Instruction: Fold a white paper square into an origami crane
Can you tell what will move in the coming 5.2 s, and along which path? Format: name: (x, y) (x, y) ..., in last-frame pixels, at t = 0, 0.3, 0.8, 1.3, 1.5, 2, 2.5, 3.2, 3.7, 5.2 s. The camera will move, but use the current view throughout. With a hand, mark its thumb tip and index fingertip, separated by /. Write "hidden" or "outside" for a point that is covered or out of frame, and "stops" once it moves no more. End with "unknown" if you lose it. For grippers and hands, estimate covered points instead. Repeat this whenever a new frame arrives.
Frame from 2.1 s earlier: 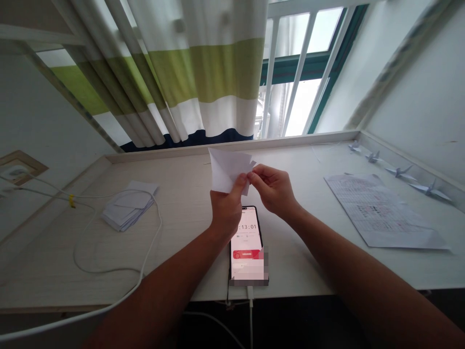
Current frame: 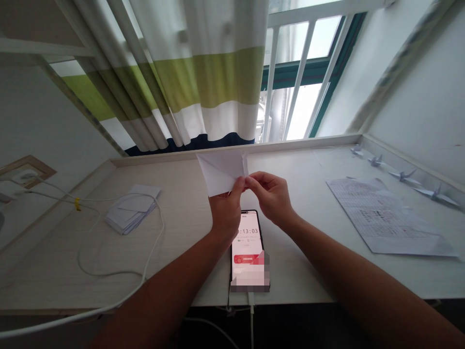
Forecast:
white origami paper: (223, 174) (218, 177) (215, 175) (217, 175) (219, 169) (238, 169) (241, 170) (243, 171) stops
thin white paper strip: (246, 165) (248, 165) (248, 168) (249, 165) (260, 162) (258, 196) stops
left hand: (246, 174)/(240, 172) (242, 173)/(235, 172) (239, 172)/(231, 170) (240, 173)/(233, 173) (240, 174)/(236, 176) (244, 184)/(245, 187) (245, 188)/(244, 192) (245, 189)/(245, 192) (245, 189)/(245, 193) (234, 178)/(223, 163)
right hand: (243, 178)/(244, 184) (242, 178)/(243, 182) (241, 180)/(241, 183) (245, 176)/(245, 180) (259, 170)/(259, 180) (254, 173)/(250, 174) (253, 173)/(253, 176) (254, 176)/(255, 179) (255, 176)/(255, 179) (259, 172)/(258, 176)

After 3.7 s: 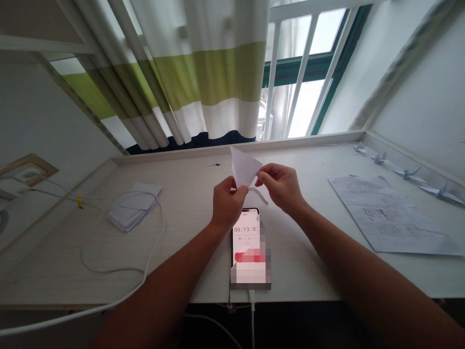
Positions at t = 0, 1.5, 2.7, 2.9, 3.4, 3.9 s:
white origami paper: (245, 168) (246, 166) (233, 207) (226, 205) (234, 184) (239, 175)
left hand: (246, 187)/(245, 191) (234, 176)/(224, 161) (242, 193)/(249, 185) (234, 190)/(239, 179) (234, 173)/(228, 167) (234, 167)/(225, 168)
right hand: (256, 174)/(256, 177) (260, 170)/(259, 174) (247, 197)/(247, 202) (258, 180)/(257, 184) (263, 169)/(265, 175) (255, 166)/(250, 169)

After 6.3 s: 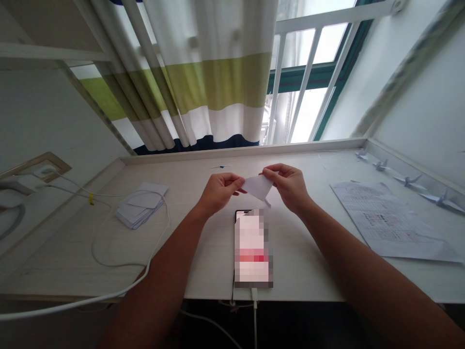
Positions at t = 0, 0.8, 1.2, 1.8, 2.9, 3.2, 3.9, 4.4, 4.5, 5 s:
white origami paper: (257, 186) (249, 179) (249, 183) (247, 182) (249, 177) (251, 182) (258, 198) (252, 200) (251, 200) (258, 196)
left hand: (249, 178)/(246, 183) (246, 173)/(248, 177) (246, 174)/(245, 179) (242, 174)/(234, 187) (243, 176)/(239, 172) (235, 172)/(241, 175) (253, 185)/(249, 182) (253, 181)/(252, 185) (253, 181)/(253, 180) (257, 190)/(257, 190)
right hand: (262, 168)/(263, 170) (257, 179)/(258, 180) (244, 195)/(243, 169) (254, 184)/(248, 183) (263, 175)/(259, 170) (267, 173)/(262, 174) (252, 190)/(251, 191) (250, 192)/(251, 192) (251, 189)/(251, 191) (257, 176)/(255, 178)

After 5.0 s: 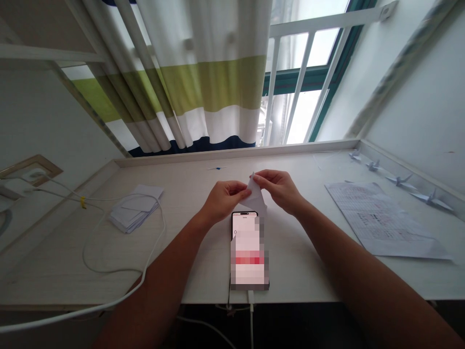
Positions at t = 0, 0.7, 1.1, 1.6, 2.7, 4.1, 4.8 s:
white origami paper: (254, 197) (254, 198) (255, 198) (253, 195) (242, 176) (241, 182) (245, 186)
left hand: (253, 191)/(253, 191) (254, 193)/(255, 194) (254, 192)/(254, 193) (254, 190)/(252, 192) (243, 176)/(237, 173) (231, 167)/(232, 170) (242, 183)/(242, 178)

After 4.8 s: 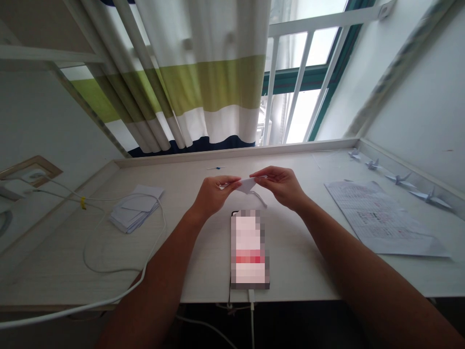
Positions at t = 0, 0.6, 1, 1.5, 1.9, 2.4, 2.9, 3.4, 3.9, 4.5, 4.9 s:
white origami paper: (246, 185) (245, 185) (247, 187) (247, 194) (249, 195) (249, 195) (254, 195) (253, 190) (255, 184) stops
left hand: (242, 183)/(242, 178) (245, 187)/(247, 185) (242, 183)/(243, 183) (247, 186)/(249, 188) (249, 187)/(250, 190) (250, 189)/(250, 190) (254, 191)/(253, 194) (252, 187)/(250, 191) (248, 182)/(248, 186) (250, 183)/(250, 188) (250, 184)/(252, 191)
right hand: (255, 179)/(253, 176) (248, 187)/(244, 186) (253, 177)/(252, 178) (252, 178)/(252, 171) (252, 176)/(252, 178) (254, 174)/(252, 176) (258, 169)/(258, 179) (253, 177)/(252, 181) (259, 171)/(257, 175) (252, 177)/(252, 179) (252, 179)/(252, 178)

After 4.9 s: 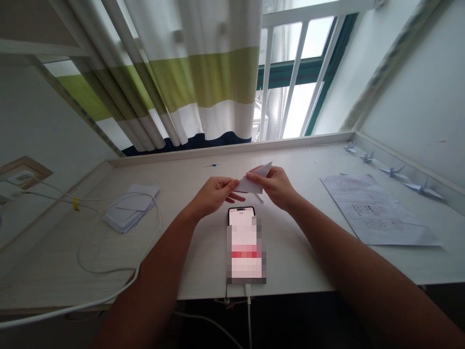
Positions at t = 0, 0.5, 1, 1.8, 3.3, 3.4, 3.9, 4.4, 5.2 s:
white origami paper: (254, 180) (255, 179) (253, 183) (247, 192) (246, 182) (247, 182) (247, 182) (250, 179) (250, 176)
left hand: (245, 180)/(248, 187) (245, 186)/(248, 190) (246, 184)/(248, 190) (246, 184)/(247, 185) (243, 178)/(238, 179) (244, 179)/(240, 180) (244, 179)/(239, 181) (245, 180)/(243, 176) (238, 170)/(245, 179)
right hand: (247, 174)/(248, 174) (248, 172)/(249, 175) (246, 176)/(246, 176) (247, 168)/(242, 175) (245, 172)/(245, 176) (245, 172)/(245, 176) (245, 171)/(246, 177) (251, 166)/(251, 170) (255, 161)/(254, 165)

